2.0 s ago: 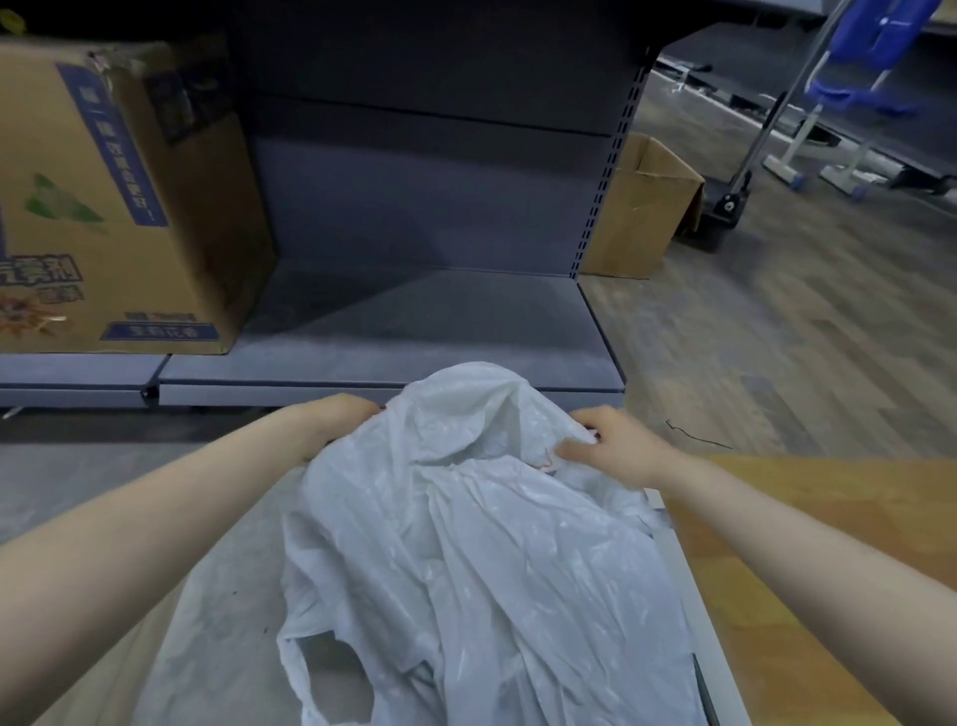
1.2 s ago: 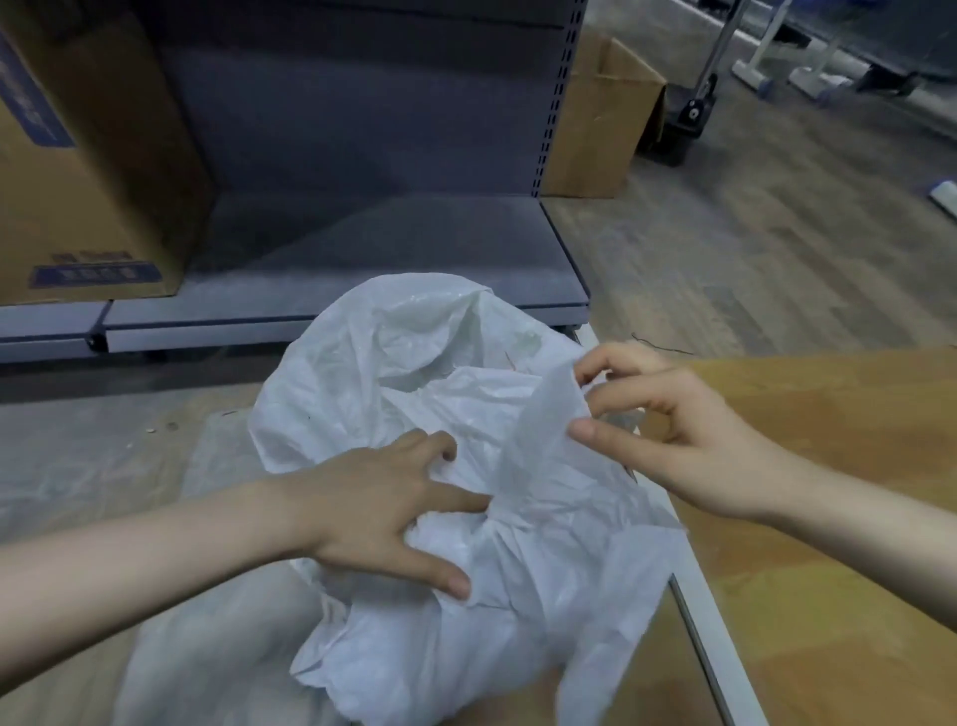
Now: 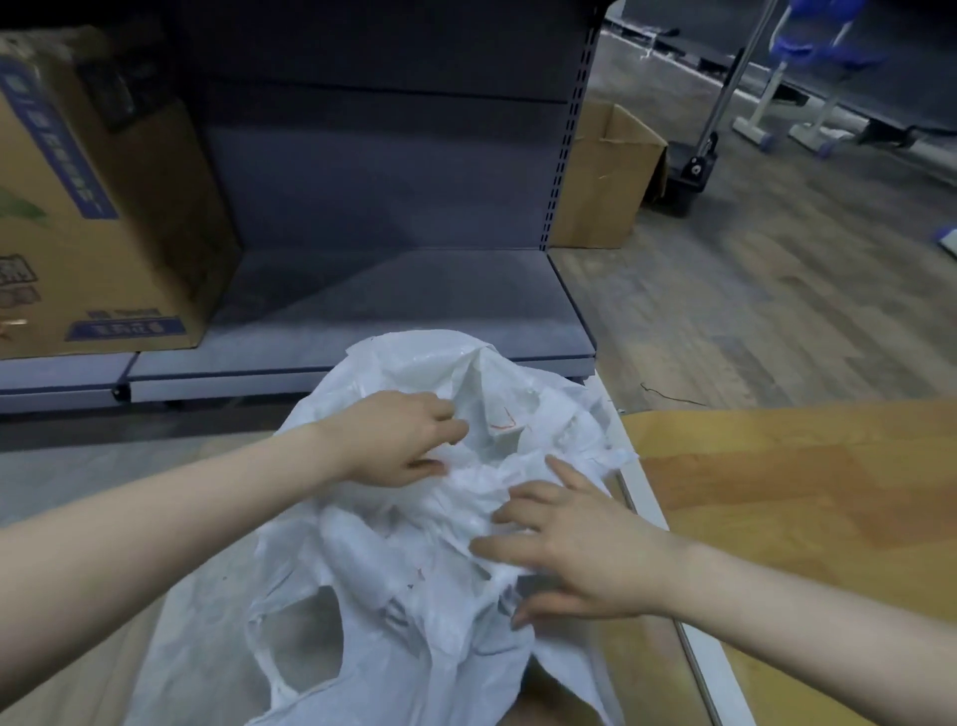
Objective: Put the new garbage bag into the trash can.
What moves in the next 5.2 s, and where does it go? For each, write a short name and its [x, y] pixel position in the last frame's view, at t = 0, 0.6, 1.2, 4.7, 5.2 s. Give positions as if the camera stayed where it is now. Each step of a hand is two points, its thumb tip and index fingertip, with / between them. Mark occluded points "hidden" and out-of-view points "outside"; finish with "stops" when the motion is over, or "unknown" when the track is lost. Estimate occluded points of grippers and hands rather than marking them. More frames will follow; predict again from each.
white plastic garbage bag: [446, 524] [471, 472] [451, 468] hidden hidden
right hand: [507, 623]/[482, 551] [536, 598]/[491, 597] [509, 476]/[512, 478] unknown

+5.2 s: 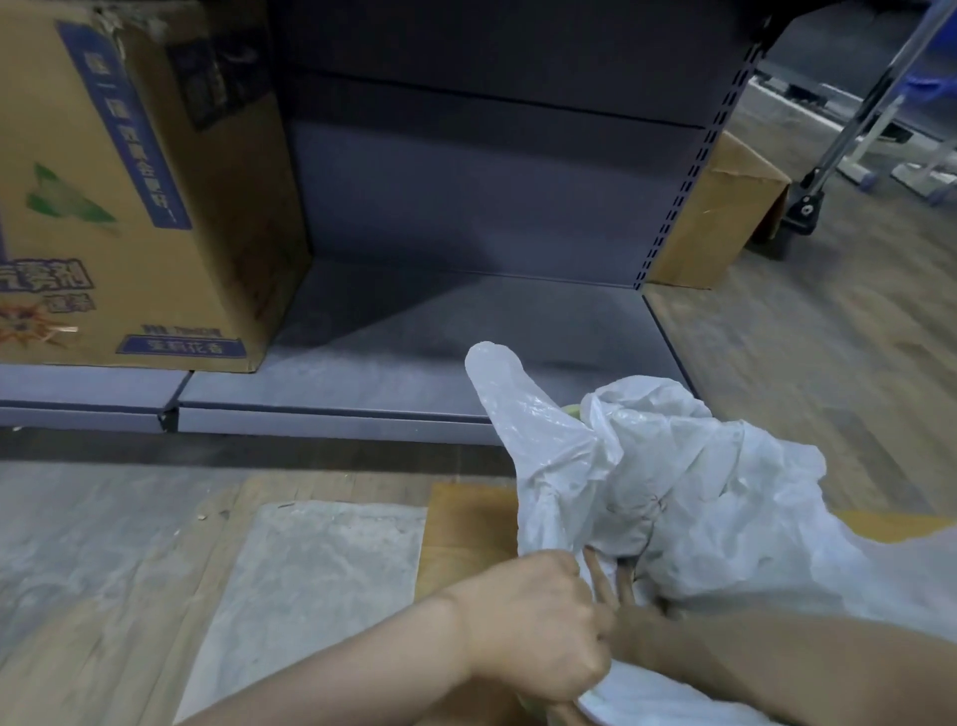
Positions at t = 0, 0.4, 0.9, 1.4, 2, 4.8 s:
white plastic garbage bag: hidden hidden [691, 609] [666, 596] [668, 584] [640, 537]
pale green trash can: hidden hidden hidden [639, 661] [644, 663] [595, 623]

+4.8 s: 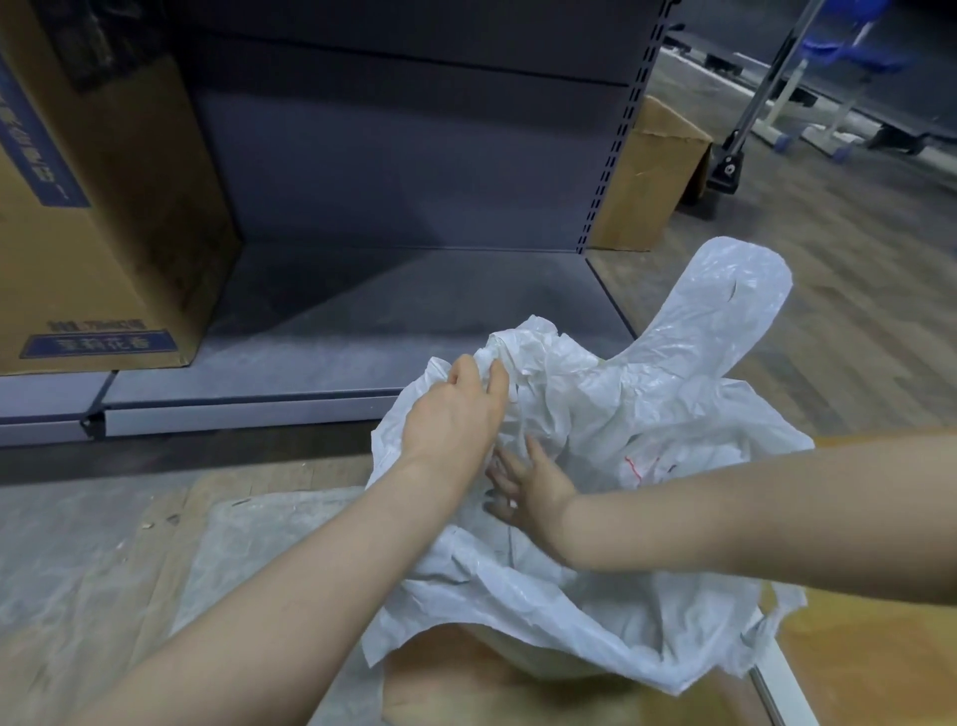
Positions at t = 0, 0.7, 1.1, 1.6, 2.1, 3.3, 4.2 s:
white plastic garbage bag: [598, 479] [566, 516] [552, 507] [611, 501] [628, 511] [649, 512] [643, 476]
pale green trash can: [561, 561] [548, 571] [559, 565] [618, 553] [636, 548] [659, 562] [664, 578]
left hand: [435, 479]/[473, 424] [431, 486]/[422, 403] [452, 424]/[463, 351] [545, 431]/[503, 402] [525, 449]/[519, 405] [551, 445]/[525, 428] [674, 625]/[668, 621]
right hand: [535, 536]/[483, 498] [565, 369]/[601, 382] [661, 445]/[712, 374] [716, 437]/[706, 391] [740, 460]/[731, 384] [773, 461]/[773, 428] [784, 464]/[779, 428]

